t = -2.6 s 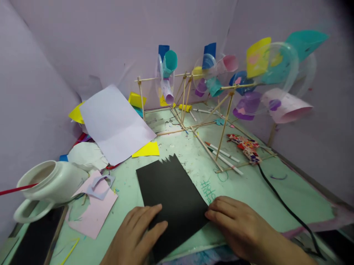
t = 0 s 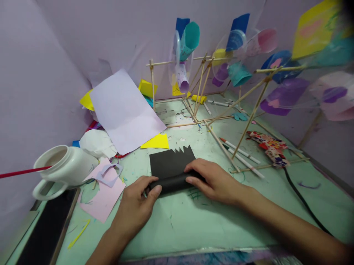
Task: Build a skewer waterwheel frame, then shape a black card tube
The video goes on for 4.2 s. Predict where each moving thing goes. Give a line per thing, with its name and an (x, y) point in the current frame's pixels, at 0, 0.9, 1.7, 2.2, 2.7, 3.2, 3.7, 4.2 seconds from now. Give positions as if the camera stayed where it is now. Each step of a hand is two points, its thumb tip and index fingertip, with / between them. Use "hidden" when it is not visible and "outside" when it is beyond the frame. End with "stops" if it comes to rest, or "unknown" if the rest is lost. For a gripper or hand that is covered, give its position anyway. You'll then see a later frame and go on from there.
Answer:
black card with zigzag edge: (173, 175) (172, 169) (173, 164) (162, 162) (168, 166) (173, 164) (175, 168) (174, 175)
left hand: (158, 186)/(159, 181) (147, 166)/(151, 166) (151, 171)/(154, 174) (142, 163)/(137, 167) (153, 176)/(148, 173) (154, 164)/(149, 173) (143, 165)/(146, 182) (156, 178)/(154, 180)
right hand: (188, 179)/(184, 174) (185, 160)/(185, 165) (196, 149)/(191, 151) (209, 156)/(195, 152) (202, 169)/(194, 168) (198, 165)/(198, 167) unknown

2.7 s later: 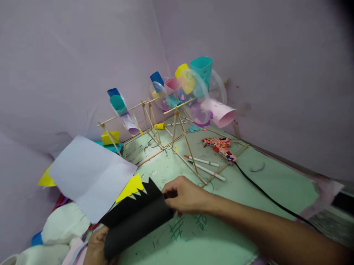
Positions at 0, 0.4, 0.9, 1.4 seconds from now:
black card with zigzag edge: (137, 219) (143, 212) (130, 227) (145, 226)
left hand: (127, 237)/(121, 237) (123, 224)/(122, 237) (96, 242)/(112, 256) (120, 245)/(119, 249)

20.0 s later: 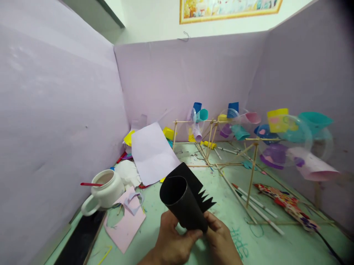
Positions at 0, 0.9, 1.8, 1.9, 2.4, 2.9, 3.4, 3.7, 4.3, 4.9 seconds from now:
black card with zigzag edge: (185, 200) (191, 219) (188, 227) (185, 222) (185, 224) (187, 230) (199, 228) (212, 235) (207, 229) (207, 230)
left hand: (200, 229)/(196, 227) (172, 198)/(178, 182) (172, 203)/(168, 206) (172, 203)/(170, 202) (171, 202)/(171, 199) (177, 206)/(173, 209) (192, 208)/(188, 222) (202, 217)/(199, 228) (198, 214)/(200, 223) (202, 214)/(199, 225)
right hand: (195, 220)/(193, 218) (214, 232)/(218, 241) (216, 240)/(217, 250) (217, 242)/(216, 248) (217, 246)/(215, 249) (228, 246)/(217, 239) (196, 227)/(189, 206) (221, 220)/(215, 222) (223, 216)/(217, 218) (225, 216)/(214, 216)

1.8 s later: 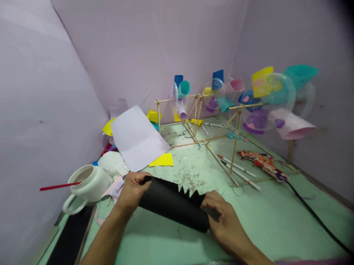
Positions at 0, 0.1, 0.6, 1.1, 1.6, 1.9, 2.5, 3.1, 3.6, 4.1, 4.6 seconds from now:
black card with zigzag edge: (174, 204) (171, 200) (172, 201) (172, 208) (180, 206) (193, 209) (188, 205) (189, 205) (187, 201) (176, 190) (168, 183)
left hand: (157, 185)/(153, 189) (156, 186)/(154, 185) (156, 185)/(156, 182) (160, 188)/(157, 191) (174, 188)/(170, 201) (183, 195)/(179, 206) (178, 193)/(181, 201) (183, 192)/(180, 203) (180, 181)/(179, 192) unknown
right hand: (201, 208)/(202, 216) (202, 209)/(201, 215) (202, 212)/(200, 215) (211, 211)/(202, 207) (175, 207)/(169, 187) (202, 193)/(196, 196) (204, 188)/(199, 192) (206, 189)/(196, 190) (197, 180)/(191, 182) (204, 180)/(200, 178) (204, 196)/(196, 189)

